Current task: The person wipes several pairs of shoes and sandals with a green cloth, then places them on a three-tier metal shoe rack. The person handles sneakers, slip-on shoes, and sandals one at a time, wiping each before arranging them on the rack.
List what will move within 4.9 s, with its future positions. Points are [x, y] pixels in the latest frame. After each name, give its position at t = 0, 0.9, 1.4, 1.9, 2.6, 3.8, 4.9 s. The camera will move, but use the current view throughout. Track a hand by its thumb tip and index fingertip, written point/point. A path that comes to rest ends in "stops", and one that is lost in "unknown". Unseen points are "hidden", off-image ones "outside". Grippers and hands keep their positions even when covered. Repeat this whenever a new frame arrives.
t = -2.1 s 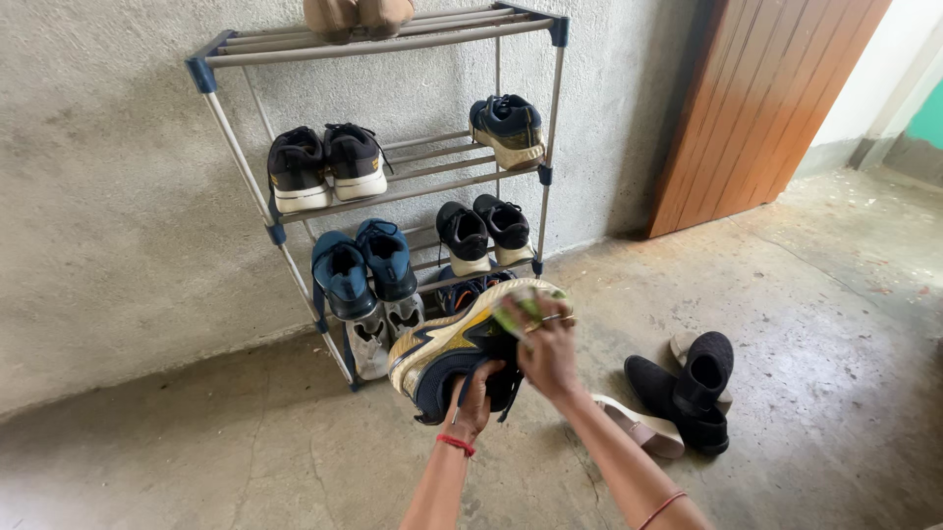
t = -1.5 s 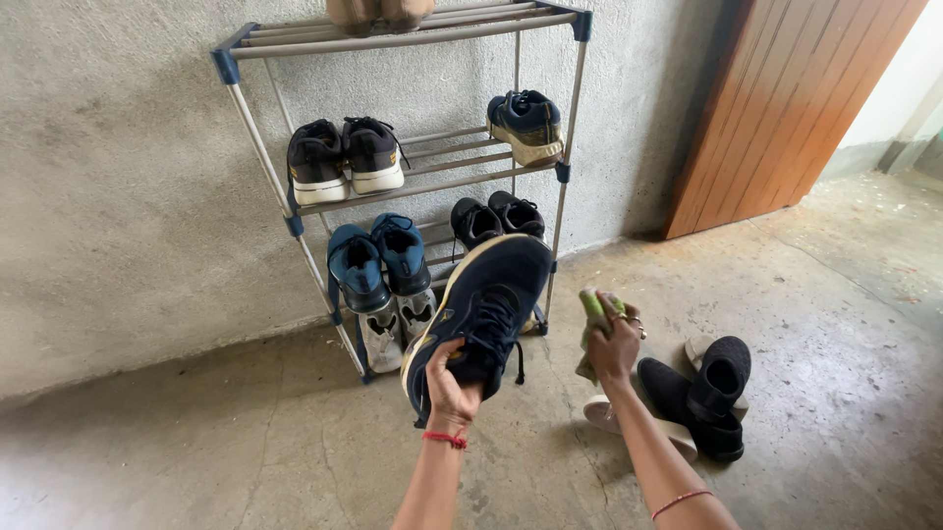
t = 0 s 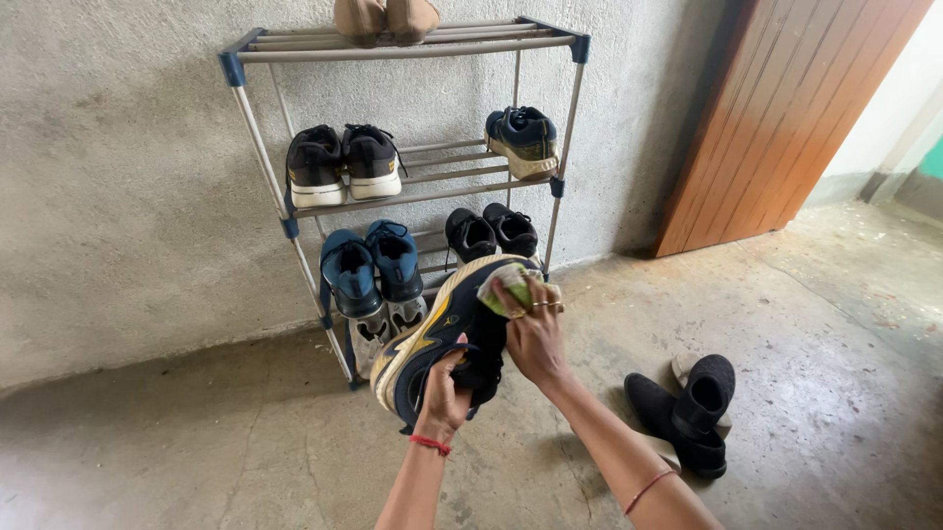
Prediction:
green cloth: [507, 290] [501, 339] [501, 355] [489, 323] [558, 293] [486, 331] [553, 317]
navy sneaker with yellow accents: [449, 339] [448, 353] [453, 346] [460, 356] [483, 339] [453, 350] [482, 348]
left hand: [461, 350]/[467, 335] [433, 333]/[463, 331] [430, 334]/[462, 326] [439, 343]/[478, 332] [429, 342]/[474, 327] [444, 349]/[471, 340] [424, 353]/[475, 339]
right hand: [517, 321]/[501, 291] [525, 355]/[492, 344] [520, 372]/[495, 356] [484, 354]/[461, 331] [564, 293]/[565, 268] [508, 353]/[495, 334] [552, 315]/[566, 294]

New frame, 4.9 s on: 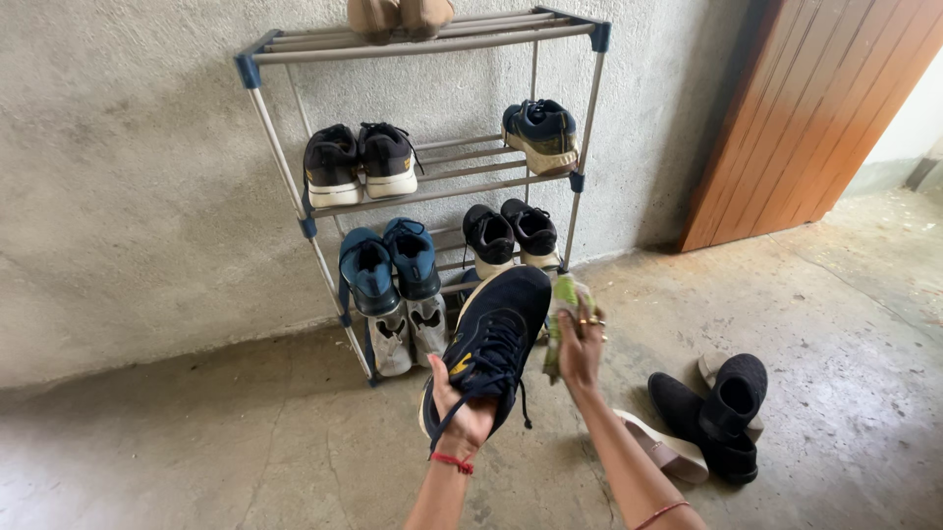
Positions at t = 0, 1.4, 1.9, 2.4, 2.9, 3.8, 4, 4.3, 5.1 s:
green cloth: [563, 317] [534, 324] [527, 380] [515, 382] [551, 426] [517, 391] [486, 358] [500, 380] [511, 350]
navy sneaker with yellow accents: [489, 349] [525, 376] [505, 377] [496, 360] [493, 382] [485, 381] [468, 379] [465, 366] [506, 410]
left hand: [429, 354]/[482, 340] [518, 368]/[527, 376] [492, 368]/[501, 378] [480, 348]/[493, 360] [506, 373]/[502, 390] [455, 365]/[423, 372] [442, 361]/[429, 356] [426, 355]/[429, 351] [460, 392]/[462, 393]
right hand: [562, 315]/[577, 292] [539, 348]/[532, 319] [543, 393]/[529, 374] [539, 409]/[513, 386] [560, 412]/[561, 392] [520, 400]/[504, 389] [492, 382]/[486, 358] [499, 403]/[495, 377] [514, 360]/[495, 350]

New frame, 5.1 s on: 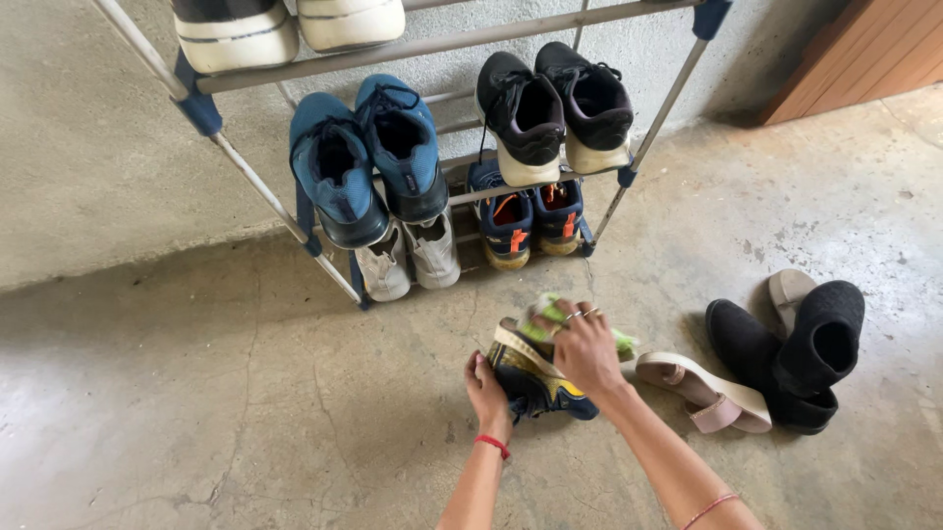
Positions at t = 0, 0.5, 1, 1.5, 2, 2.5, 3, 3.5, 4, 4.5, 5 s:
green cloth: [557, 319] [580, 412] [565, 453] [557, 447] [564, 453] [643, 356] [665, 191] [642, 20] outside outside outside
navy sneaker with yellow accents: [538, 377] [498, 362] [515, 397] [515, 389] [522, 394] [583, 292] [595, 60] outside outside outside outside
left hand: [477, 356]/[479, 350] [548, 394]/[549, 369] [549, 428]/[546, 414] [524, 402]/[506, 374] [536, 410]/[508, 378] [549, 322]/[505, 283] [601, 205]/[520, 131] [596, 130]/outside [610, 35]/outside [582, 27]/outside [586, 26]/outside
right hand: [560, 334]/[533, 318] [593, 396]/[586, 373] [577, 437]/[574, 415] [536, 436]/[563, 426] [562, 445]/[569, 424] [633, 351]/[648, 322] [653, 137]/[678, 120] outside/[645, 14] [666, 6]/outside outside [646, 16]/outside

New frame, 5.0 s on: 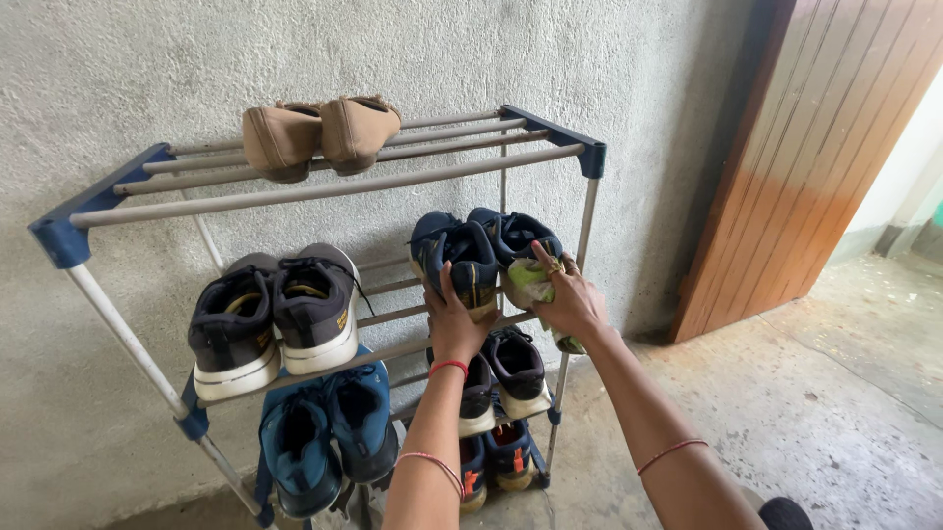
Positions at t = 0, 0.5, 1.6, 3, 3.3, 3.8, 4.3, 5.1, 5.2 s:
green cloth: [532, 284] [615, 359] [732, 508] outside outside outside outside [635, 506] [594, 497]
black slip-on shoe: [785, 515] [785, 515] [785, 515] [699, 525] outside outside [533, 488] [511, 506] [510, 520]
pale pink sandal with beige sole: [739, 493] [739, 493] [739, 493] [670, 499] outside outside stops
left hand: [499, 313]/[441, 262] [511, 412]/[482, 361] outside/[627, 490] outside outside [493, 518]/[506, 529] [483, 478]/[522, 459] [466, 505]/[513, 474] [474, 508]/[523, 477]
right hand: [536, 311]/[537, 240] [614, 371]/[618, 326] outside/[739, 494] outside outside outside/[572, 528] outside [615, 507]/[620, 470] outside/[591, 491]

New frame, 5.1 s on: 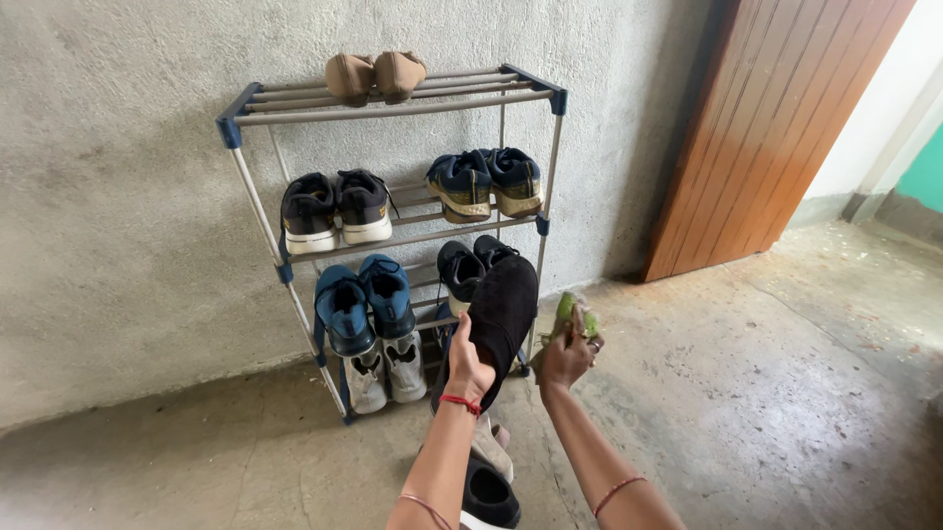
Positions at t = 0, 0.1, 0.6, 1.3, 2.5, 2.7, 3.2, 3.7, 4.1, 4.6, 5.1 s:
green cloth: [570, 319] [541, 301] [570, 274] [518, 255] [513, 339] [528, 290] [532, 244] [512, 226] [525, 242] [490, 364] [515, 345]
black slip-on shoe: [494, 324] [492, 330] [474, 327] [464, 333] [477, 276] [460, 274] [474, 299] [461, 318] [485, 294] [442, 271] [466, 285]
left hand: [465, 308]/[495, 300] [470, 308]/[501, 300] [481, 306]/[495, 314] [464, 303]/[493, 308] [422, 288]/[465, 271] [400, 275]/[451, 257] [431, 275]/[465, 268] [460, 288]/[464, 280] [454, 279]/[492, 266] [400, 279]/[429, 255] [472, 278]/[471, 303]
right hand: [557, 319]/[563, 301] [537, 319]/[539, 297] [559, 275]/[560, 256] [524, 258]/[517, 256] [511, 339]/[508, 320] [519, 315]/[517, 296] [521, 272]/[518, 250] [509, 249]/[508, 227] [514, 262]/[525, 226] [490, 361]/[497, 331] [510, 332]/[516, 314]

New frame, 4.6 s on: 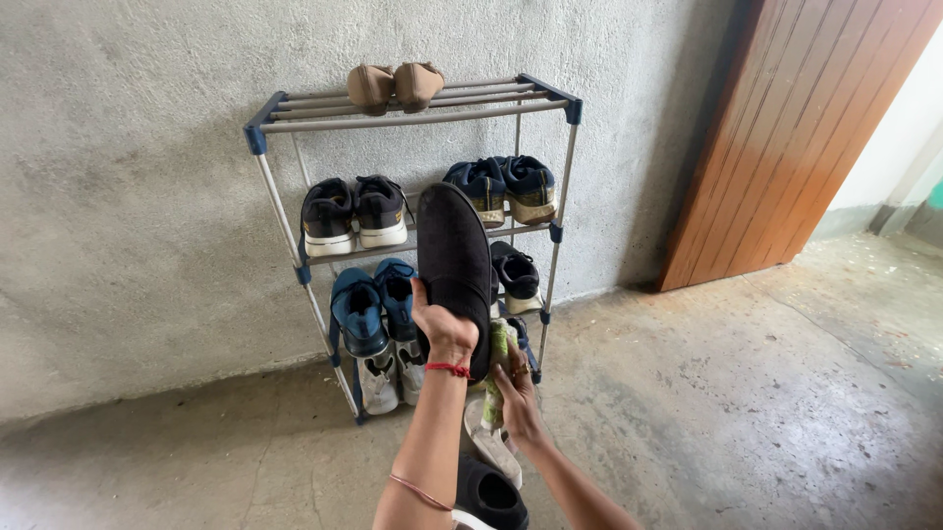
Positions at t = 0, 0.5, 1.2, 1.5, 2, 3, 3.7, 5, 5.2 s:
green cloth: [498, 365] [523, 347] [502, 337] [516, 367] [531, 321] [528, 310] [522, 325] [478, 280] [530, 235]
black slip-on shoe: [454, 272] [478, 287] [436, 287] [449, 319] [512, 315] [472, 328] [477, 301] [451, 347] [470, 328]
left hand: [413, 278]/[442, 257] [484, 280]/[481, 305] [437, 266]/[451, 301] [485, 285]/[473, 308] [484, 274]/[487, 284] [525, 350]/[515, 356] [469, 282]/[495, 281] [478, 314]/[502, 313] [458, 306]/[480, 303]
right hand: [499, 362]/[506, 333] [519, 334]/[526, 317] [511, 360]/[501, 338] [534, 344]/[539, 321] [521, 347]/[518, 329] [506, 306]/[515, 286] [509, 334]/[524, 305] [475, 306]/[466, 288] [531, 255]/[531, 239]

